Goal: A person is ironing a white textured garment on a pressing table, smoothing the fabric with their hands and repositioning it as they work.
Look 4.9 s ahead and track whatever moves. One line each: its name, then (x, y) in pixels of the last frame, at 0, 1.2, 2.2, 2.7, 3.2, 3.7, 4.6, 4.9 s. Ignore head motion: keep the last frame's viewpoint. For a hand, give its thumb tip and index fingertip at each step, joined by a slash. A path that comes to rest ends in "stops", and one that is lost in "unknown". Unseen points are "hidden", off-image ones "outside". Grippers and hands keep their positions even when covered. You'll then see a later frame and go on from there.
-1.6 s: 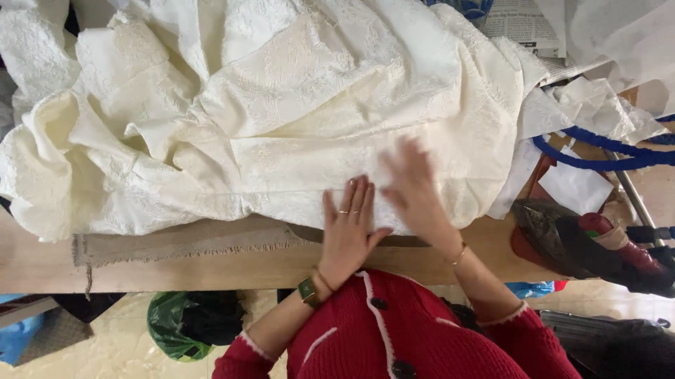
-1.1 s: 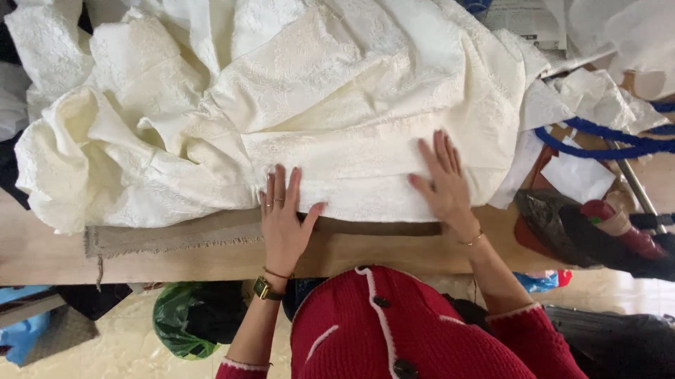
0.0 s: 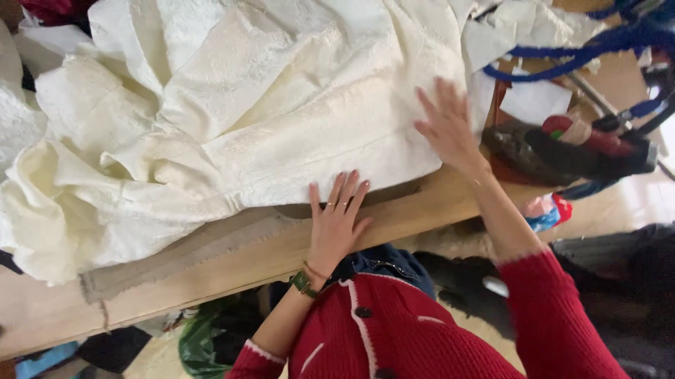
white textured garment: (237, 121) (244, 139) (225, 137) (228, 132) (234, 125) (226, 134) (245, 122) (251, 124)
steam iron with red handle and blue hose: (564, 149) (416, 148) (306, 172) (377, 156) (310, 160) (366, 157) (421, 150) (496, 156)
left hand: (370, 216)/(367, 183) (251, 184)/(225, 190) (215, 198)/(216, 202) (211, 201)/(212, 202) (215, 176)/(222, 187) (223, 156)/(197, 151) (257, 165)/(255, 158) (289, 173)/(280, 158)
right hand: (423, 129)/(428, 95) (390, 160)/(396, 136) (274, 181)/(293, 157) (361, 160)/(381, 139) (276, 163)/(299, 141) (347, 157)/(365, 137) (405, 154)/(418, 132) (474, 149)/(490, 136)

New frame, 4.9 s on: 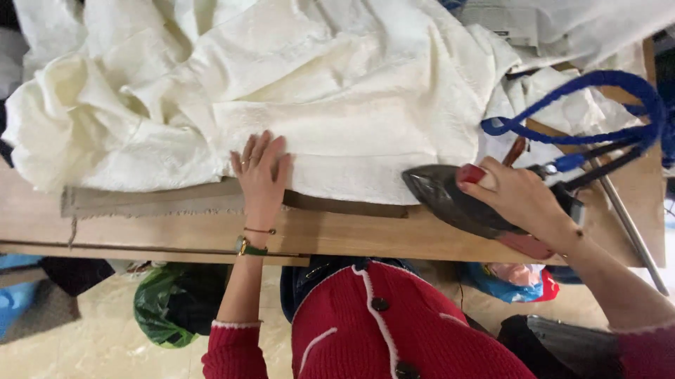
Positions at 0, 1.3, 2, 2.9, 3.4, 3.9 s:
white textured garment: (264, 100) (251, 91) (248, 106) (231, 90) (235, 17) (224, 79)
steam iron with red handle and blue hose: (485, 200) (532, 226) stops
left hand: (286, 157)/(282, 141) (31, 132)/(41, 140) (16, 123)/(44, 100) (25, 59)/(46, 43) unknown
right hand: (469, 188)/(489, 181) (421, 176)/(421, 158) (527, 36)/(541, 55) (483, 152)/(483, 139) outside (511, 133)/(507, 136)

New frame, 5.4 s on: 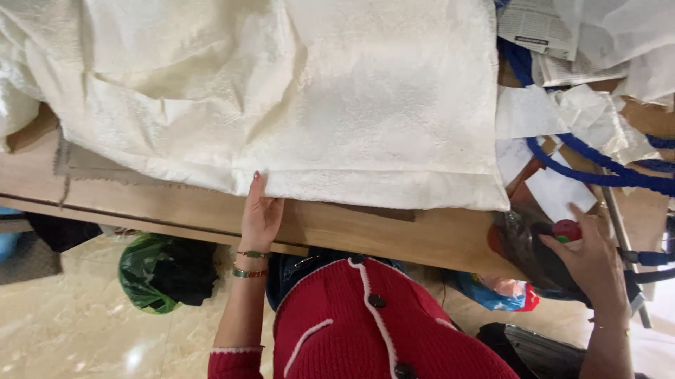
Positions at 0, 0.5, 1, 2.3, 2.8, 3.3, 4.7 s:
white textured garment: (269, 95) (250, 102) (248, 94) (249, 86) (247, 86) (237, 83) (228, 78)
steam iron with red handle and blue hose: (559, 256) (511, 266) (283, 191) (285, 172) (387, 189) (480, 259) (307, 210)
left hand: (253, 175)/(258, 170) (196, 168)/(219, 168) (187, 166)/(203, 161) (181, 169)/(198, 160) (197, 166)/(206, 160) (113, 110)/(134, 107) (118, 100)/(139, 100)
right hand: (540, 240)/(561, 207) (527, 253)/(523, 205) (310, 190)/(331, 168) (279, 186)/(305, 166) (389, 188)/(409, 164) (467, 246)/(473, 218) (313, 205)/(340, 195)

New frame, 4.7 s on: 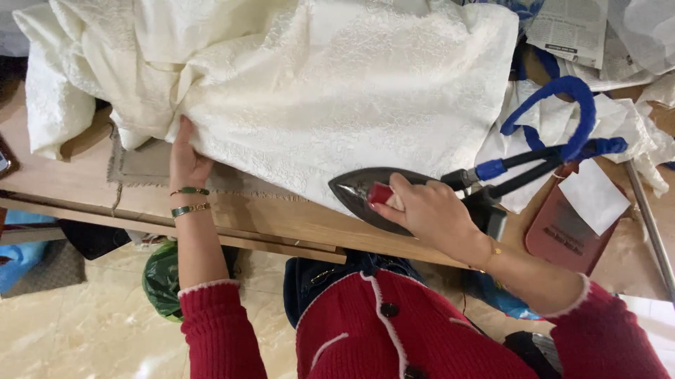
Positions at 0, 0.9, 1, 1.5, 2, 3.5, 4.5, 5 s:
white textured garment: (280, 89) (290, 108) (292, 108) (296, 80) (283, 72) (278, 77) (277, 69) (277, 69)
steam iron with red handle and blue hose: (406, 202) (444, 215) (456, 222) (515, 259) (422, 191) (399, 166) (388, 157) (418, 177)
left hand: (184, 111)/(198, 111) (255, 164)/(275, 158) (273, 160)/(280, 155) (264, 66)/(270, 66) (242, 54)/(240, 59) (242, 59)/(239, 65) (232, 55)/(232, 73) (232, 56)/(236, 72)
right hand: (372, 206)/(396, 196) (431, 220)/(450, 208) (445, 225)/(465, 209) (503, 248)/(509, 224) (387, 178)/(413, 167) (369, 161)/(401, 148) (358, 153)/(382, 146) (377, 167)/(402, 154)

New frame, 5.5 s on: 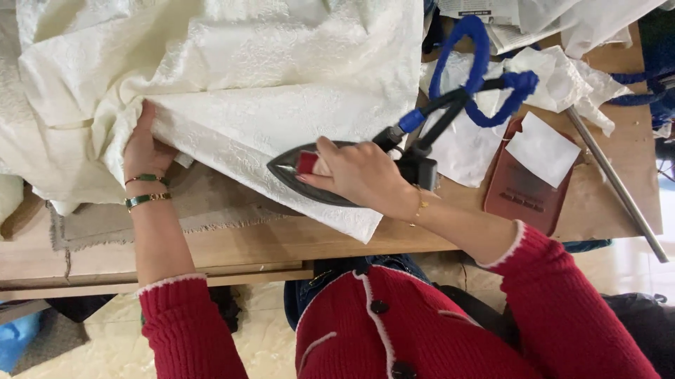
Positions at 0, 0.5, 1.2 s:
white textured garment: (206, 95) (210, 103) (219, 109)
steam iron with red handle and blue hose: (340, 174) (389, 186) (547, 201)
left hand: (142, 98)/(154, 111) (153, 108)/(158, 107) (201, 134)/(192, 130)
right hand: (307, 184)/(331, 162) (369, 202)/(395, 179) (547, 183)/(552, 178)

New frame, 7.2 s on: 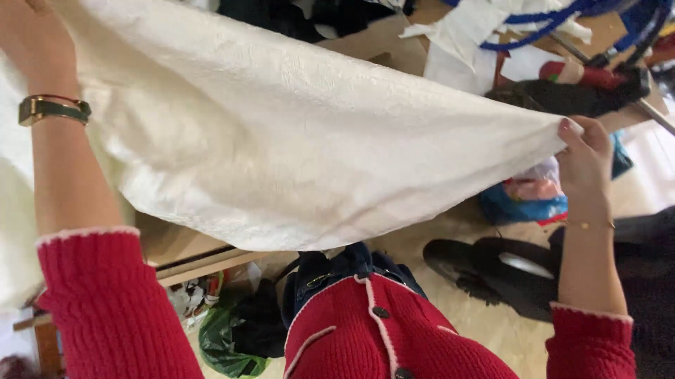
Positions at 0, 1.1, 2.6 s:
white textured garment: (253, 137) (269, 152) (247, 191)
right hand: (560, 117)/(566, 118) (570, 117)/(576, 115) (570, 162)/(575, 156)

